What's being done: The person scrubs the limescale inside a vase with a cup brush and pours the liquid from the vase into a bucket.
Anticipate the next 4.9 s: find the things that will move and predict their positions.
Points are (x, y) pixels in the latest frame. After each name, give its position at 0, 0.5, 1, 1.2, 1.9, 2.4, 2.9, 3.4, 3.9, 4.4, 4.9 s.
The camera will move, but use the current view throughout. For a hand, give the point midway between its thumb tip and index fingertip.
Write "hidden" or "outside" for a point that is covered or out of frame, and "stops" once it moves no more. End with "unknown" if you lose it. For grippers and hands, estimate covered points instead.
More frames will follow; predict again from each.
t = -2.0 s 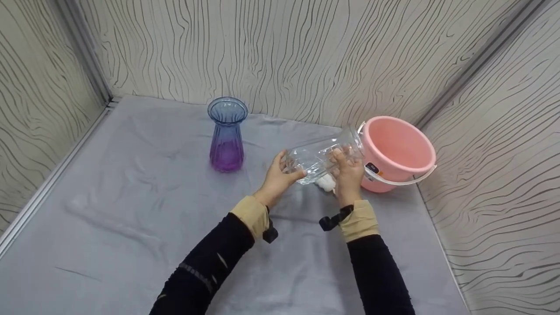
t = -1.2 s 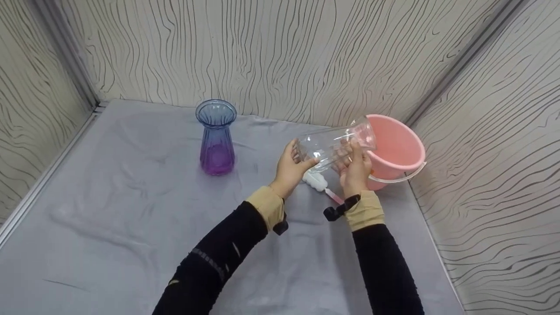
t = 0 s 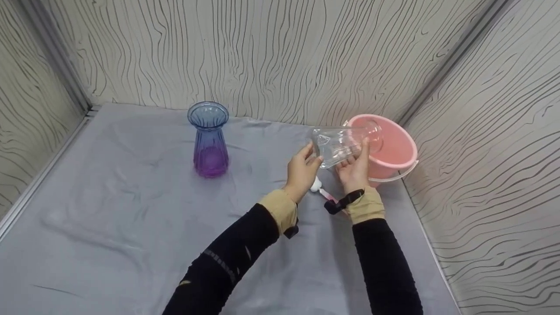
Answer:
clear glass vase: (346, 144) (349, 143) (352, 141) (352, 142) (358, 141) (360, 139) (364, 140) (358, 141) (348, 142) (325, 144) (309, 149)
left hand: (323, 156) (329, 154) (335, 155) (337, 154) (351, 156) (357, 156) (362, 160) (353, 161) (337, 161) (308, 163) (291, 163)
right hand: (364, 150) (367, 149) (370, 150) (371, 151) (377, 154) (383, 154) (382, 153) (378, 151) (369, 150) (348, 144) (332, 147)

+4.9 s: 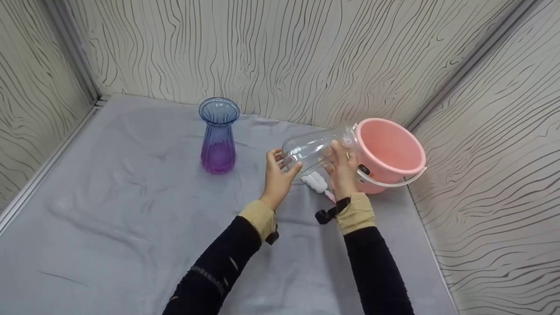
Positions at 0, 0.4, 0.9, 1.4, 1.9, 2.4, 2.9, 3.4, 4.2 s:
clear glass vase: (318, 151) (308, 149) (299, 152) (291, 154) (290, 156) (288, 152) stops
left hand: (299, 163) (296, 163) (299, 155) (292, 158) (289, 160) (287, 156) (288, 159) (286, 165) (224, 148)
right hand: (342, 149) (323, 151) (307, 156) (300, 160) (299, 163) (298, 156) stops

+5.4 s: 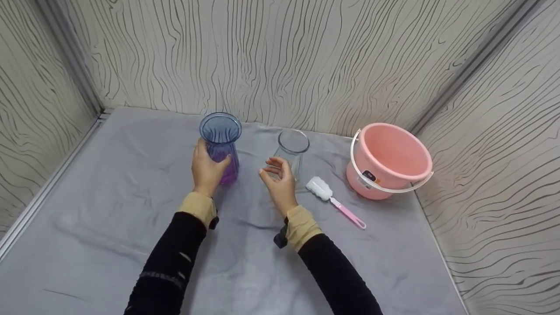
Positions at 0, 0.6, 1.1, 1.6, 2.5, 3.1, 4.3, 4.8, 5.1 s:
blue and purple ribbed vase: (221, 151) (226, 158) (240, 165) (244, 170) (261, 188) (269, 197) stops
left hand: (225, 153) (229, 165) (239, 174) (240, 175) (265, 196) (273, 209) (279, 189) stops
right hand: (271, 171) (250, 169) (246, 170) (252, 176) (267, 185) (275, 194) (282, 198) (283, 201) (282, 204)

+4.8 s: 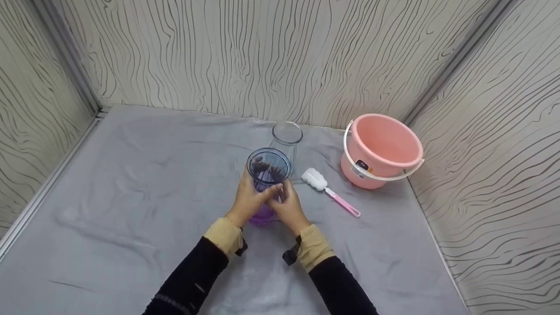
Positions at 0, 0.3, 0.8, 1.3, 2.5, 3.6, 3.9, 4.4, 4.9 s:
pink-handled sponge cup brush: (332, 193) (332, 193) (332, 193) (332, 193) (331, 193) (331, 186) (331, 180) stops
right hand: (278, 191) (277, 194) (283, 199) (305, 200) (347, 207) (350, 197) (352, 187) (355, 179) (362, 178)

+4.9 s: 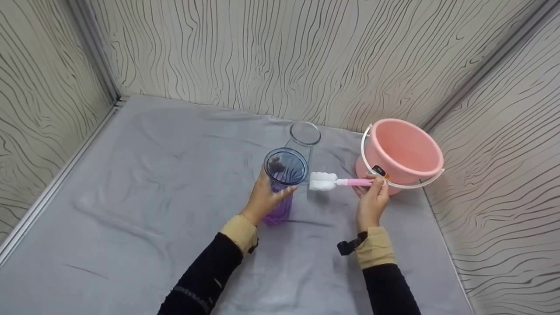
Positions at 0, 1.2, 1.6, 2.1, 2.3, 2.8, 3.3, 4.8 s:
pink-handled sponge cup brush: (347, 182) (369, 163) (348, 160) (318, 164) (315, 165) (310, 164) (303, 166) (281, 171)
right hand: (380, 184) (414, 172) (392, 165) (353, 160) (346, 160) (333, 160) (320, 161) (284, 182)

